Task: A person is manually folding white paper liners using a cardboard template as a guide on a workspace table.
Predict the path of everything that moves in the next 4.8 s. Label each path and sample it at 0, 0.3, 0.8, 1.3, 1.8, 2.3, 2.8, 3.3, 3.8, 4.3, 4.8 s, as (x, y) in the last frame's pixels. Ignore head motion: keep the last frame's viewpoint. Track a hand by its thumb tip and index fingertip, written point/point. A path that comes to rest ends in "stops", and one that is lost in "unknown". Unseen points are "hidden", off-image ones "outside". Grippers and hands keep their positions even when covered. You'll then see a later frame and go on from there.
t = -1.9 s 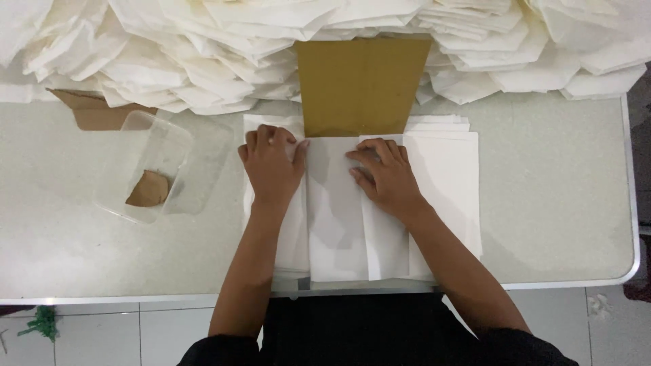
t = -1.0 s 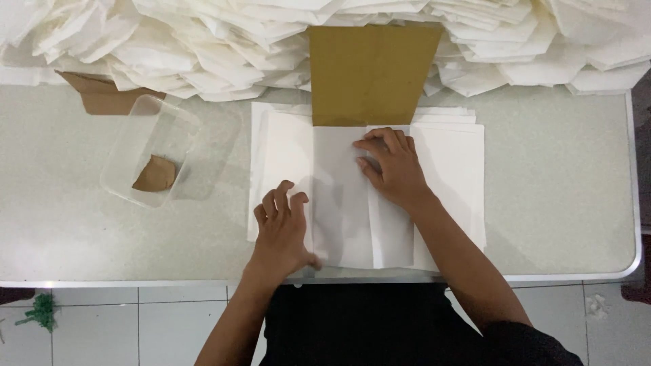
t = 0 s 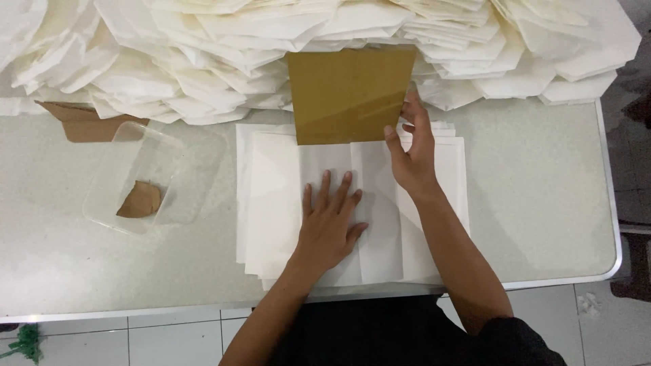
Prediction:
olive-brown folding cardboard template: (350, 98) (347, 127) (347, 172) (349, 174) (360, 153) (366, 257) (363, 229) (360, 237) (358, 238) (362, 231) (362, 230)
white folded paper liner: (354, 212) (355, 211) (364, 253) (350, 260) (364, 249) (417, 156) (359, 148) (346, 163) (340, 162) (334, 148) (342, 143)
left hand: (365, 224)/(360, 192) (363, 222)/(360, 192) (358, 257)/(330, 272) (317, 210)/(298, 188) (349, 194)/(329, 181) (293, 165)/(338, 181) (316, 149)/(306, 151) (316, 160)/(299, 146) (316, 191)/(306, 172) (328, 185)/(306, 147) (329, 167)/(317, 152)
right hand: (390, 126)/(413, 90) (406, 157)/(412, 128) (399, 206)/(393, 189) (385, 180)/(404, 156) (425, 150)/(420, 118) (300, 240)/(309, 226) (311, 277)/(317, 262) (312, 278)/(306, 260) (348, 178)/(359, 167) (352, 145)/(366, 123) (358, 143)/(363, 138)

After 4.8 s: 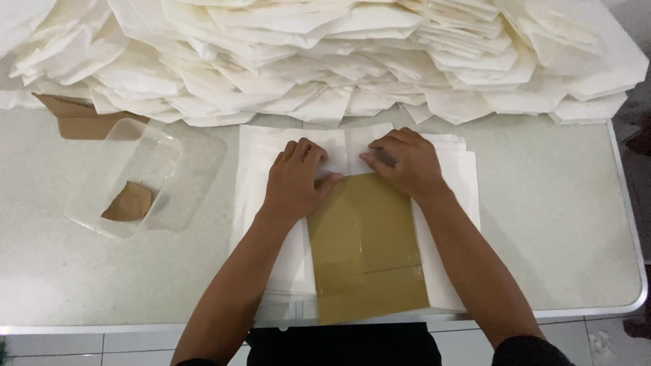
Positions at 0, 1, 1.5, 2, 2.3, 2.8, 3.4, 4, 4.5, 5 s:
olive-brown folding cardboard template: (366, 247) (365, 243) (357, 238) (359, 241) (359, 240) (363, 238) (360, 237) (357, 240) (351, 240) (350, 241)
left hand: (334, 177)/(322, 161) (342, 186)/(321, 157) (326, 171)/(319, 165) (357, 166)/(355, 160) (356, 173)/(355, 172) (332, 175)/(314, 145) (324, 171)/(329, 166) (332, 174)/(340, 170) (321, 175)/(330, 169) (323, 178)/(325, 174)
right hand: (365, 152)/(371, 148) (359, 164)/(375, 126) (364, 166)/(366, 155) (366, 165)/(363, 157) (368, 167)/(367, 151) (367, 170)/(369, 169) (356, 170)/(356, 155) (362, 177)/(355, 177) (347, 188)/(347, 193) (375, 175)/(366, 172)

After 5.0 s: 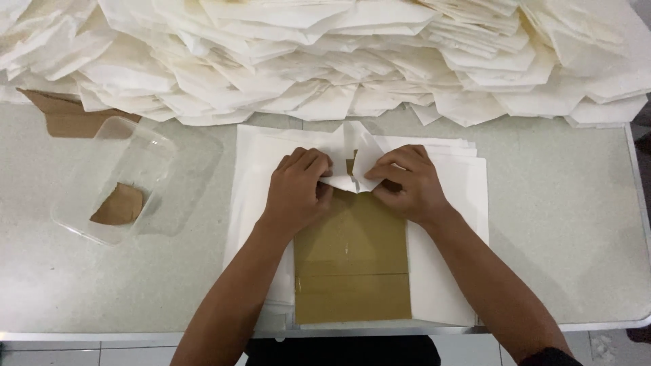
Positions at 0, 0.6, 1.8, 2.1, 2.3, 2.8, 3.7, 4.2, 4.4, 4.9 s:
white folded paper liner: (353, 160) (350, 163) (356, 176) (355, 174) (355, 175) (353, 176) stops
left hand: (323, 182)/(326, 178) (334, 195)/(332, 191) (335, 156)/(347, 142) (336, 159)/(347, 141) (334, 163)/(344, 137) (335, 160)/(343, 147) (342, 168)/(356, 149) (357, 198)/(363, 151) (356, 204)/(366, 153) (359, 194)/(366, 153)
right hand: (379, 179)/(369, 177) (359, 189)/(358, 189) (349, 224)/(343, 221) (348, 222)/(343, 219) (348, 224)/(341, 220) (353, 212)/(344, 204) (356, 197)/(348, 178) (366, 190)/(362, 168) (362, 192)/(362, 175) (358, 206)/(365, 184)

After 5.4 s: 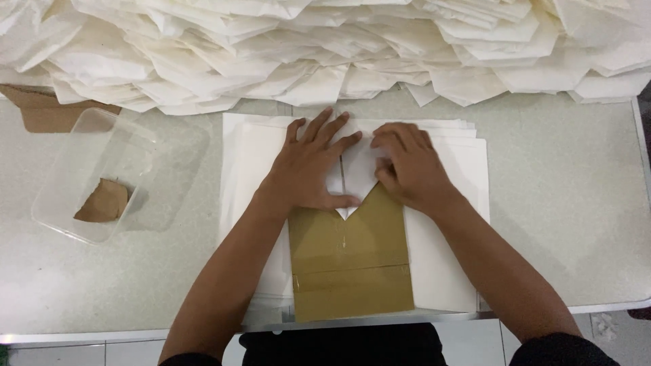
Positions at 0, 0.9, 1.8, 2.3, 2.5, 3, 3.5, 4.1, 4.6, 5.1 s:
white folded paper liner: (348, 168) (345, 169) (342, 166) (344, 169) (346, 175) (350, 180) (349, 183) (343, 183) stops
left hand: (357, 205)/(359, 137) (326, 152)/(322, 145) (321, 144)/(333, 131) (320, 144)/(336, 130) (328, 150)/(332, 138) (343, 156)/(339, 163) (339, 179)/(345, 171) (337, 191)/(341, 175) (329, 176)/(329, 176) (320, 181)/(327, 182)
right hand: (381, 161)/(374, 148) (351, 160)/(371, 123) (355, 155)/(354, 134) (360, 141)/(355, 122) (346, 148)/(342, 131) (351, 131)/(347, 127) (342, 141)/(336, 135) (348, 165)/(341, 163) (350, 175)/(339, 166) (356, 185)/(352, 178)

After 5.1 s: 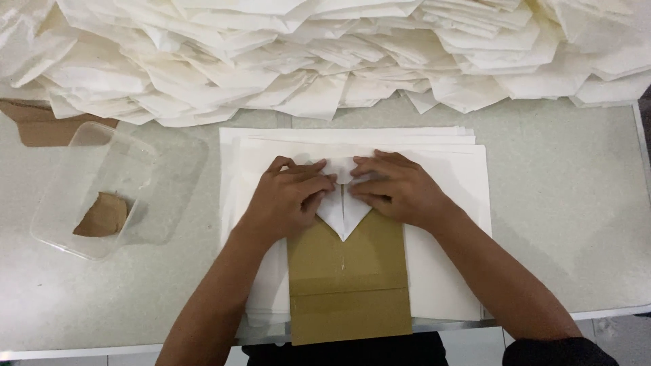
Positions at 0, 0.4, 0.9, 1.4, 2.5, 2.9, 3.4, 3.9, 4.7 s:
white folded paper liner: (344, 194) (345, 195) (346, 184) (343, 182) (347, 166) (343, 160) (352, 164) (350, 173) (350, 164)
left hand: (322, 192)/(329, 194) (317, 215)/(322, 206) (335, 195)/(329, 194) (331, 188)/(332, 186) (333, 180)/(333, 175) (332, 179)/(327, 164) (331, 167)/(325, 168) (331, 170)/(323, 168) (340, 151)/(354, 141)
right hand: (358, 196)/(354, 189) (362, 228)/(360, 197) (355, 193)/(364, 195) (353, 190)/(353, 183) (367, 184)/(357, 174) (359, 179)/(359, 156) (363, 181)/(367, 154) (359, 179)/(364, 158) (356, 152)/(363, 154)

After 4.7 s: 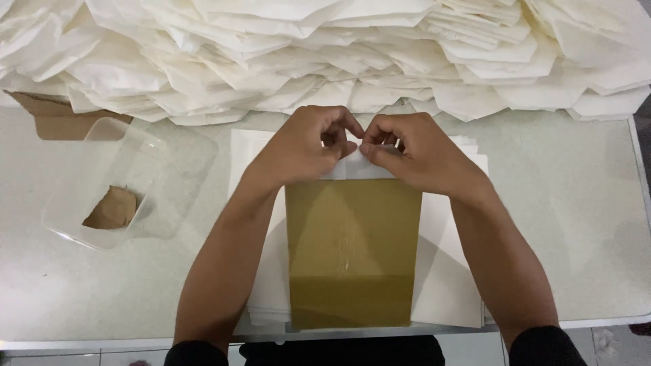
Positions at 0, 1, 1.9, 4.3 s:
olive-brown folding cardboard template: (352, 254) (416, 166) (394, 238) (394, 238)
white folded paper liner: (355, 163) (144, 71) (338, 201) hidden
left hand: (346, 150)/(359, 141) (3, 42)/(20, 32) (297, 151)/(281, 160) outside
right hand: (362, 151)/(368, 154) (456, 98)/(467, 112) (394, 137)/(389, 140) outside

